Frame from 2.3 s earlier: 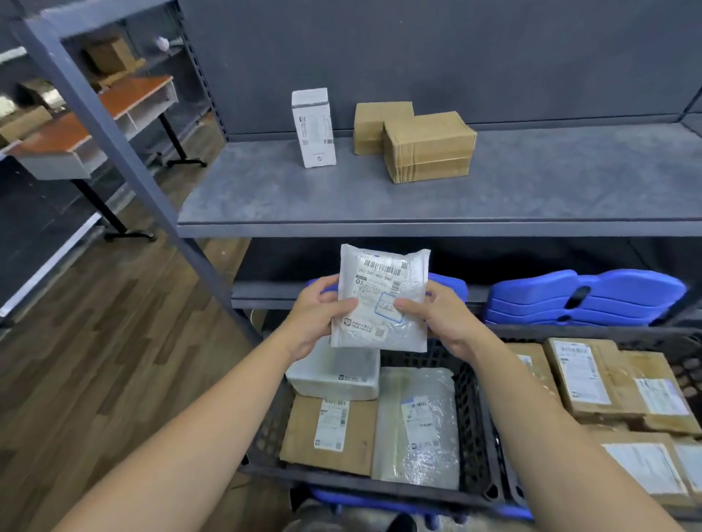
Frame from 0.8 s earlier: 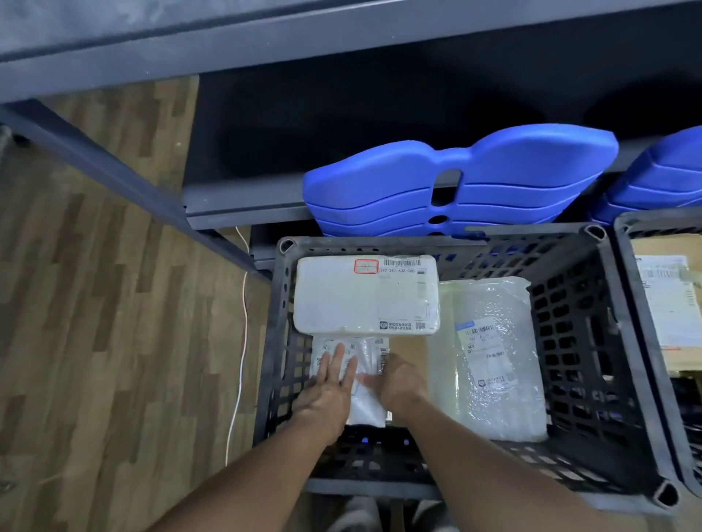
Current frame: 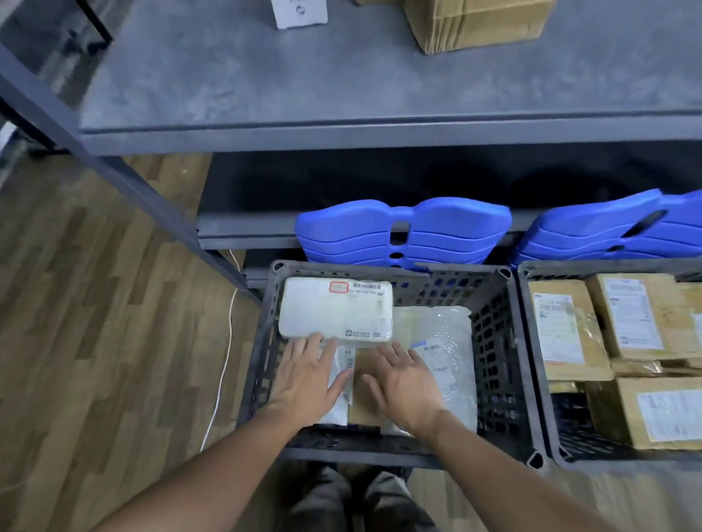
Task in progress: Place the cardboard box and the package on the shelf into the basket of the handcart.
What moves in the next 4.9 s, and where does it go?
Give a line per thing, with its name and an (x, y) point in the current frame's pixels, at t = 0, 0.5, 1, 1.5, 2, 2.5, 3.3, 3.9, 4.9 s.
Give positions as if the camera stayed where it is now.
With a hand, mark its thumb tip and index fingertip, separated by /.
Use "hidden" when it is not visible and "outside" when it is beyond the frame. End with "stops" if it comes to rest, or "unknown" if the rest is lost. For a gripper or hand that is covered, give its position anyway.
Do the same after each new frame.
small white printed box: (299, 11) (299, 11) (299, 11) outside outside (333, 57) (404, 111) (371, 159) outside
left hand: (347, 366)/(330, 344) (368, 287)/(342, 239) (306, 177)/(284, 128) (293, 131)/(281, 79) (289, 131)/(277, 79) (254, 46)/(256, 20) (384, 165)/(371, 45) (311, 199)/(307, 107) (92, 4)/(151, 19)
right hand: (368, 377)/(377, 365) (390, 292)/(392, 254) (347, 180)/(354, 147) outside outside (375, 14)/(375, 40) (420, 96)/(450, 62) (460, 146)/(458, 115) (432, 66)/(390, 35)

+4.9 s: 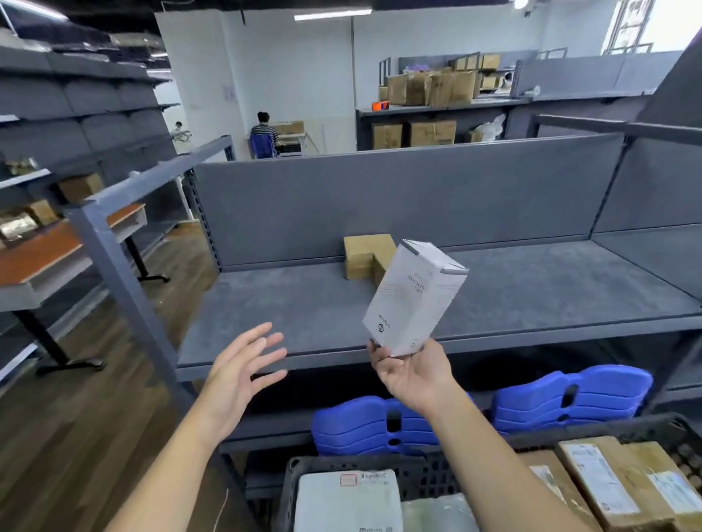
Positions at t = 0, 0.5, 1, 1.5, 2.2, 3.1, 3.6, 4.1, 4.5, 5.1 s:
small white printed box: (415, 297) (399, 290) (404, 303) (359, 305) (352, 315) (360, 380) (391, 488) outside outside (432, 529)
left hand: (271, 337)/(273, 326) (289, 332)/(293, 320) (327, 323)/(326, 310) (340, 304)/(323, 282) (325, 347)/(313, 314) (340, 395)/(334, 374) (363, 495)/(350, 460) outside outside outside/(415, 526)
right hand: (397, 335)/(376, 323) (381, 332)/(368, 318) (390, 345)/(373, 331) (388, 333)/(402, 305) (431, 335)/(403, 347) (407, 395)/(409, 365) (432, 481)/(424, 461) outside outside (436, 530)/(433, 508)

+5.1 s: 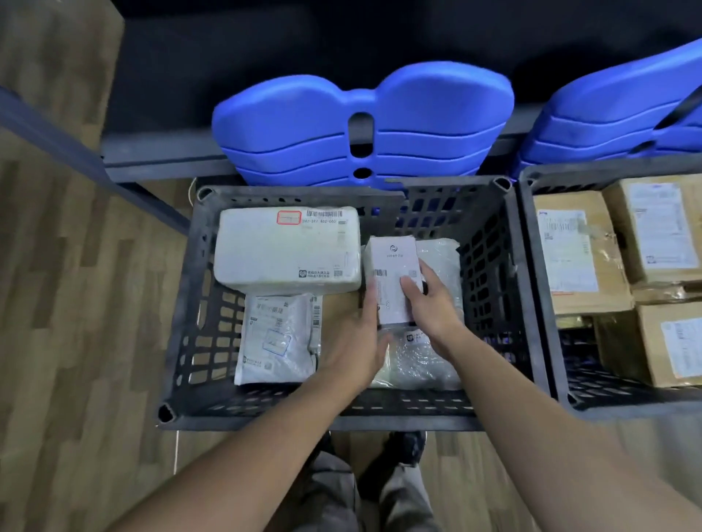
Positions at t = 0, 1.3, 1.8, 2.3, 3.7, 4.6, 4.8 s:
small white printed box: (394, 279) (376, 278) (375, 273) stops
left hand: (389, 334)/(375, 273) (380, 363)/(373, 301) (394, 374)/(388, 312) (386, 293)/(381, 263) outside outside outside
right hand: (403, 276)/(403, 254) (375, 308)/(385, 260) (383, 293)/(385, 258) (419, 299)/(416, 242) outside outside outside

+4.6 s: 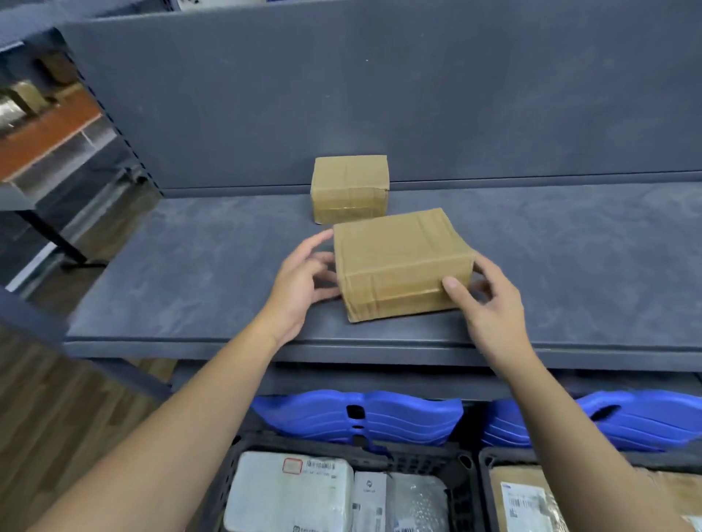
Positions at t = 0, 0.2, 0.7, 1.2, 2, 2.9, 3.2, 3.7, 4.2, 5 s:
cardboard box with red-marked label: (401, 264) (393, 271) (377, 276) (372, 296) (391, 380) outside outside outside outside outside
left hand: (320, 269)/(335, 233) (330, 296)/(338, 233) (314, 256)/(320, 266) (326, 247)/(351, 251) (366, 430)/(386, 381) outside outside outside outside outside
right hand: (442, 281)/(453, 253) (443, 311)/(447, 273) (433, 286)/(429, 267) (400, 345)/(402, 307) (467, 501)/(460, 395) outside outside outside outside outside

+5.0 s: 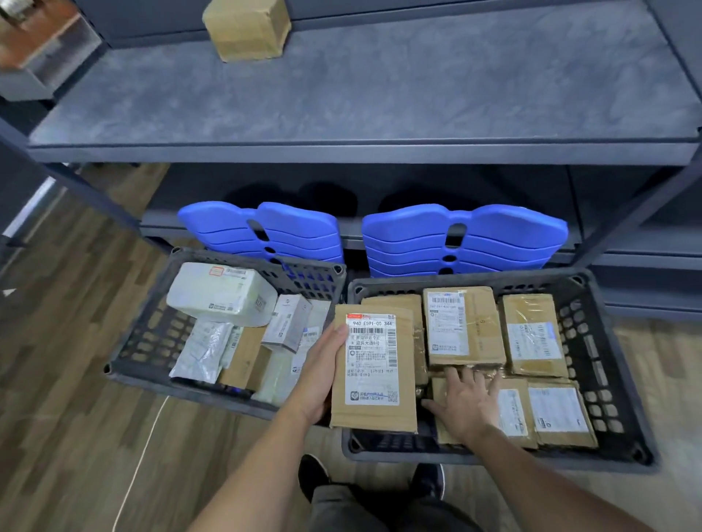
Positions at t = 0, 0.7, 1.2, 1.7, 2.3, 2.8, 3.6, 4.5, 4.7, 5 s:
cardboard box with red-marked label: (373, 367) (377, 370) (370, 354) (372, 358) (371, 334) (392, 339) (392, 384) (560, 324) (570, 328) (539, 325)
left hand: (347, 325)/(363, 326) (372, 346)/(370, 335) (362, 332)/(359, 323) (365, 339)/(363, 331) (362, 318)/(360, 311) (364, 340)/(346, 317) (357, 432)/(357, 354) (565, 363)/(526, 302) (575, 374)/(539, 309) (552, 375)/(523, 311)
right hand: (422, 395)/(447, 371) (389, 469)/(401, 409) (384, 456)/(385, 433) (379, 447)/(404, 447) (374, 412)/(392, 382) (429, 354)/(429, 337) (423, 373)/(437, 352) (605, 353)/(598, 344) (612, 361)/(610, 345) (577, 360)/(585, 330)

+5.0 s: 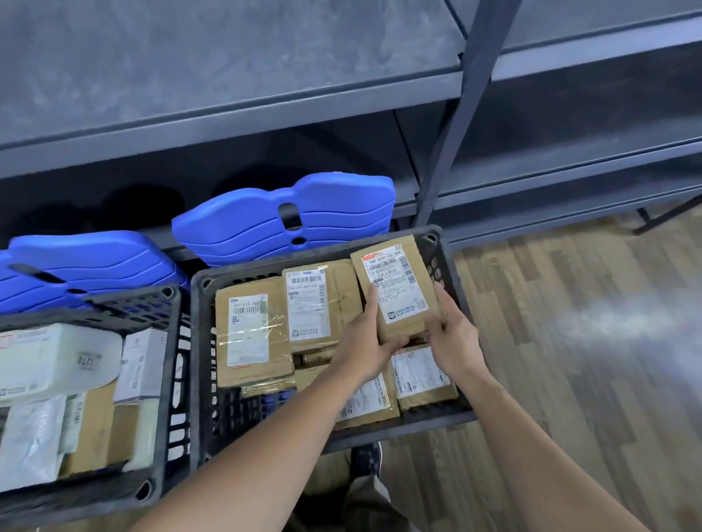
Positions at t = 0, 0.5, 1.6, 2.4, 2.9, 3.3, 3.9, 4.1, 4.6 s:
left hand: (408, 338)/(372, 281) (386, 330)/(374, 292) (52, 349)/(40, 284) outside outside outside outside outside outside
right hand: (427, 314)/(428, 282) (394, 317)/(408, 285) (65, 350)/(85, 267) outside outside outside outside outside outside

